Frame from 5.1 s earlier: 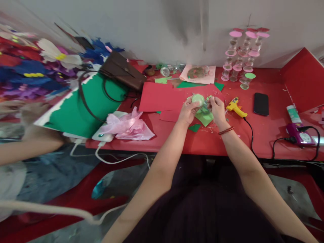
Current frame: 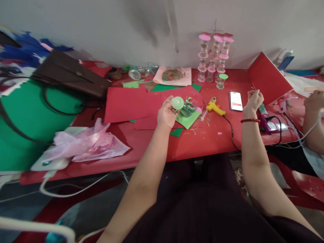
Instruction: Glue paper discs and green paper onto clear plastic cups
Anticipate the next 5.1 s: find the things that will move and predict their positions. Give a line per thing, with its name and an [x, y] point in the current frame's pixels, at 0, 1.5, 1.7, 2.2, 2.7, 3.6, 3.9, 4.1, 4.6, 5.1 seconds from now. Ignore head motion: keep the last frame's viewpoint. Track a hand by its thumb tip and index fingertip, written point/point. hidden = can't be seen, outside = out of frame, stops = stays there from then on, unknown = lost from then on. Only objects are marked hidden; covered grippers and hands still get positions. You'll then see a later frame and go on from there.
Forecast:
clear plastic cup with green paper disc: [177, 104] [184, 103] [184, 103] [181, 106] [182, 106] [185, 110] [184, 111] [184, 108] [185, 107] [182, 108]
left hand: [171, 100]/[172, 97] [174, 100]/[174, 101] [177, 100]/[176, 97] [182, 105]/[179, 103] [183, 106]/[180, 102] [186, 112]/[186, 104] [187, 113]/[187, 103] [185, 109]/[184, 102] [188, 111]/[185, 102] [182, 107]/[181, 101]
right hand: [258, 88]/[249, 92] [182, 106]/[187, 103] [181, 107]/[186, 103] [179, 110]/[184, 104] [183, 107]/[185, 105] [187, 106]/[187, 109] [186, 106]/[185, 108] [188, 103]/[187, 106] [189, 103]/[188, 104] [185, 104]/[186, 108]

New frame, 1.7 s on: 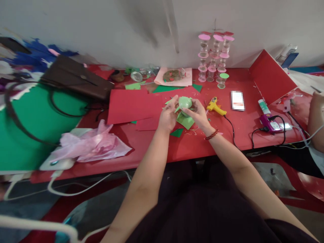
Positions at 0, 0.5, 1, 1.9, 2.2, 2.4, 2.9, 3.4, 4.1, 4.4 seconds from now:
clear plastic cup with green paper disc: [184, 104] [182, 107] [182, 107] [185, 110] [184, 111] [185, 108] [185, 108] [183, 108] [186, 109] [183, 107]
left hand: [177, 101]/[177, 97] [182, 105]/[179, 103] [183, 107]/[181, 102] [186, 113]/[187, 104] [187, 114]/[187, 103] [186, 110]/[184, 102] [188, 112]/[186, 103] [183, 107]/[182, 102] [190, 114]/[186, 106] [183, 108]/[182, 102]
right hand: [181, 108]/[187, 103] [179, 110]/[184, 105] [182, 107]/[185, 105] [187, 106]/[187, 109] [186, 107]/[186, 109] [188, 104]/[187, 106] [189, 103]/[188, 105] [186, 105]/[187, 109] [190, 103]/[189, 107] [186, 103]/[187, 109]

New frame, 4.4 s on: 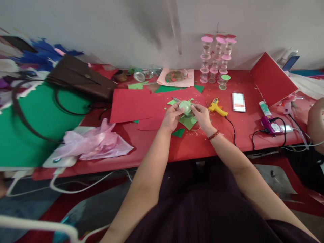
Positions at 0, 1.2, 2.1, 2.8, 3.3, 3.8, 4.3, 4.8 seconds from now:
left hand: [185, 108]/[184, 102] [182, 105]/[180, 101] [192, 113]/[185, 104] [185, 109]/[182, 101] [185, 110]/[182, 102] [182, 106]/[184, 102] [184, 107]/[184, 103] [181, 103]/[184, 102]
right hand: [188, 104]/[189, 109] [181, 108]/[187, 115] [181, 111]/[184, 105] [185, 108]/[188, 105] [184, 108]/[188, 108] [188, 104]/[190, 110] [189, 104]/[192, 109] [191, 104]/[194, 107]

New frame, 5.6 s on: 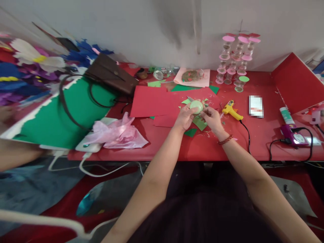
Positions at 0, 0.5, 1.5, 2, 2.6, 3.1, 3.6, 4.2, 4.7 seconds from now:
left hand: [199, 108]/[200, 104] [198, 107]/[198, 103] [196, 104]/[196, 102] [196, 108]/[191, 108] [195, 106]/[192, 110] [201, 114]/[198, 100] [202, 115]/[197, 100] [200, 115]/[197, 105] [199, 116]/[199, 104]
right hand: [199, 112]/[202, 114] [197, 115]/[201, 102] [199, 109]/[200, 104] [198, 109]/[199, 105] [200, 107]/[205, 110] [200, 105]/[203, 111] [199, 111]/[201, 112] [202, 110]/[201, 111] [203, 112]/[202, 114]

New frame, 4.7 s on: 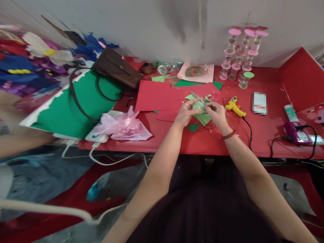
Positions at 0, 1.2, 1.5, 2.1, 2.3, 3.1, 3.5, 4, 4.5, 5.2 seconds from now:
clear plastic cup with green paper disc: [198, 107] [186, 98] [186, 99] [185, 99] [185, 100] [184, 99] [187, 100] [188, 100] [191, 100] [200, 103]
grey-handled scissors: [198, 98] [199, 95] [204, 93] [199, 102] [199, 101] [204, 99] [206, 97] [206, 99] [202, 109] [202, 114]
left hand: [202, 111]/[202, 100] [186, 96]/[183, 92] [186, 98]/[183, 93] [184, 98]/[184, 95] [184, 98]/[184, 95] [183, 97]/[182, 95] [189, 98]/[185, 96] [189, 102]/[189, 97] [198, 103]/[192, 98] [203, 107]/[199, 101]
right hand: [206, 108]/[204, 109] [203, 102]/[204, 95] [198, 107]/[203, 92] [196, 112]/[198, 102] [196, 111]/[199, 101] [201, 107]/[203, 99] [201, 105]/[205, 98] [206, 107]/[207, 98] [201, 110]/[202, 106] [202, 102]/[204, 103]

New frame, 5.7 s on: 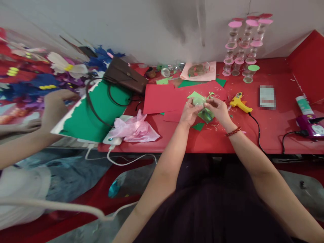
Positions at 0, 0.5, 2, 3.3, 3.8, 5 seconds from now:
clear plastic cup with green paper disc: [198, 101] [192, 100] [189, 101] [198, 103] [203, 102] [203, 103]
grey-handled scissors: [206, 113] [205, 107] [205, 102] [205, 109] hidden hidden
left hand: [203, 104]/[198, 99] [195, 99]/[192, 97] [187, 99]/[186, 97] [190, 93]/[199, 95] [198, 97]/[200, 92] [205, 110]/[202, 96]
right hand: [203, 103]/[206, 104] [206, 114]/[208, 106] [204, 108]/[203, 100] [201, 106]/[201, 103] [201, 107]/[203, 99] [209, 97]/[211, 102]

